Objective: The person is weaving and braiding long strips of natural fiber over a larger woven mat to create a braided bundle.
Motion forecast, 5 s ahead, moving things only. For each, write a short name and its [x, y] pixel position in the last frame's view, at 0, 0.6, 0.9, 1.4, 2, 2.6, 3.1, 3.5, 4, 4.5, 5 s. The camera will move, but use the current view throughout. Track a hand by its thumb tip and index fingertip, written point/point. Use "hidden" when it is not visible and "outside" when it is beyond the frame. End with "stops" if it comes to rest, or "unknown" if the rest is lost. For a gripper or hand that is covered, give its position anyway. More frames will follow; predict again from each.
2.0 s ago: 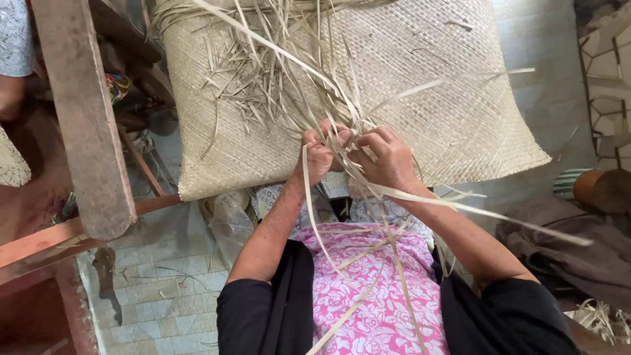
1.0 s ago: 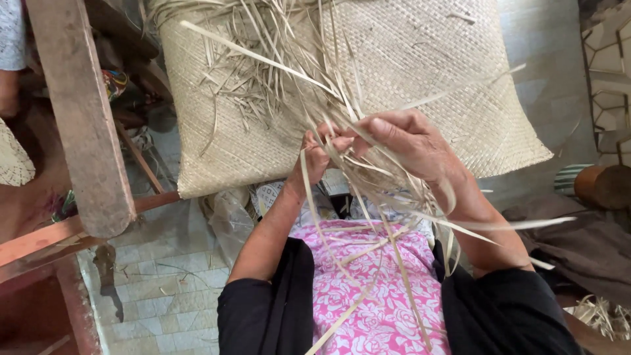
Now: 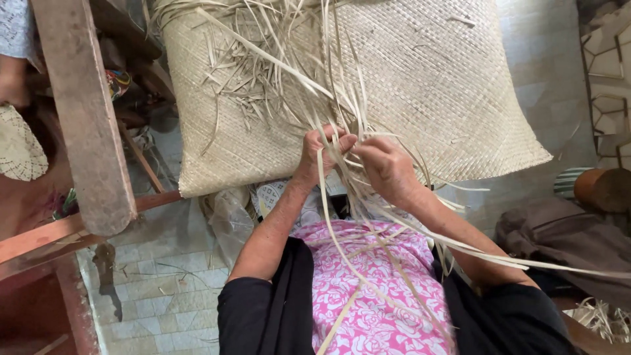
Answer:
braided bundle of fiber strips: [349, 146] [360, 135] [363, 133] [359, 137] [351, 138] [348, 138] [336, 137] [321, 153] [323, 147] stops
left hand: [358, 139]/[350, 142] [367, 118]/[354, 120] [375, 116]/[363, 117] [291, 56]/[295, 63] [330, 133]/[328, 126] [348, 123]/[339, 114] [335, 145]/[321, 139] [307, 155]/[301, 153] [308, 158]/[300, 147] [316, 148]/[303, 146] [310, 157]/[299, 158]
right hand: [361, 156]/[352, 154] [371, 142]/[384, 114] [350, 171]/[382, 120] [372, 153]/[375, 166] [363, 151]/[357, 156] [360, 154]/[354, 158] [341, 168]/[351, 166] [346, 125]/[362, 106] [336, 170]/[354, 120] [328, 174]/[341, 136] [328, 160]/[331, 150]

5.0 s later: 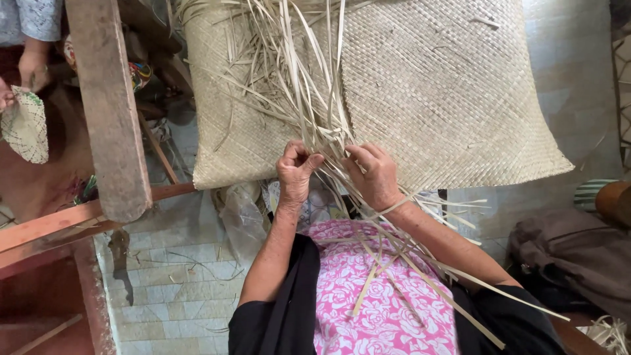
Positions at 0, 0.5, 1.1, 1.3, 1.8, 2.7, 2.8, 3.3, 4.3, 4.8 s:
left hand: [323, 156]/[312, 156] [305, 134]/[315, 142] [340, 140]/[326, 135] [335, 143]/[325, 143] [339, 141]/[331, 133] [288, 123]/[297, 113] [321, 131]/[326, 130] [327, 149]/[317, 151] [325, 153]/[321, 146] [330, 156]/[328, 149]
right hand: [341, 159]/[344, 149] [340, 162]/[342, 160] [335, 144]/[328, 139] [329, 149]/[331, 142] [346, 161]/[350, 170] [335, 156]/[343, 169] [338, 155]/[346, 167] [335, 156]/[339, 172] [331, 158]/[332, 173] [346, 154]/[344, 166]

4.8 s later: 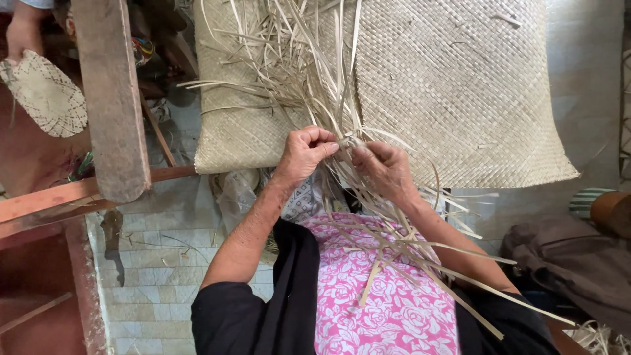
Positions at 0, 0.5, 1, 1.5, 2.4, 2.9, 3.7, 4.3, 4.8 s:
braided bundle of fiber strips: [347, 143] [350, 143] [348, 143] [348, 142] [349, 143] [349, 146] [338, 149] [340, 154] [343, 157]
left hand: [340, 147]/[338, 140] [340, 149]/[338, 145] [345, 146]/[343, 142] [347, 141]/[346, 138] [353, 148]/[344, 148] [351, 148]/[347, 149] [340, 153]/[339, 160] [349, 162]/[346, 163] [344, 170]/[345, 172]
right hand: [357, 146]/[354, 158] [366, 144]/[363, 146] [351, 150]/[344, 153] [347, 150]/[350, 142] [352, 138]/[348, 136] [359, 160]/[348, 160] [345, 145]/[355, 150] [348, 140]/[356, 145] [344, 152]/[357, 152]

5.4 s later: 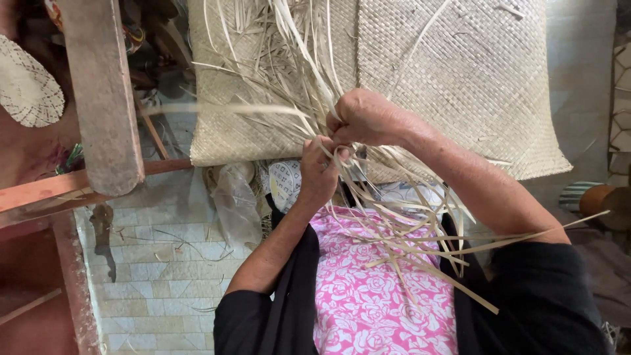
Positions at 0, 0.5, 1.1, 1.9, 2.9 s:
left hand: [347, 150]/[345, 153] [331, 148]/[329, 153] [344, 152]/[339, 152] [338, 142]/[330, 142] [312, 89]/[314, 91]
right hand: [329, 145]/[339, 137] [353, 165]/[360, 164] [351, 139]/[342, 145] [336, 169]/[353, 174] [349, 177]/[347, 180]

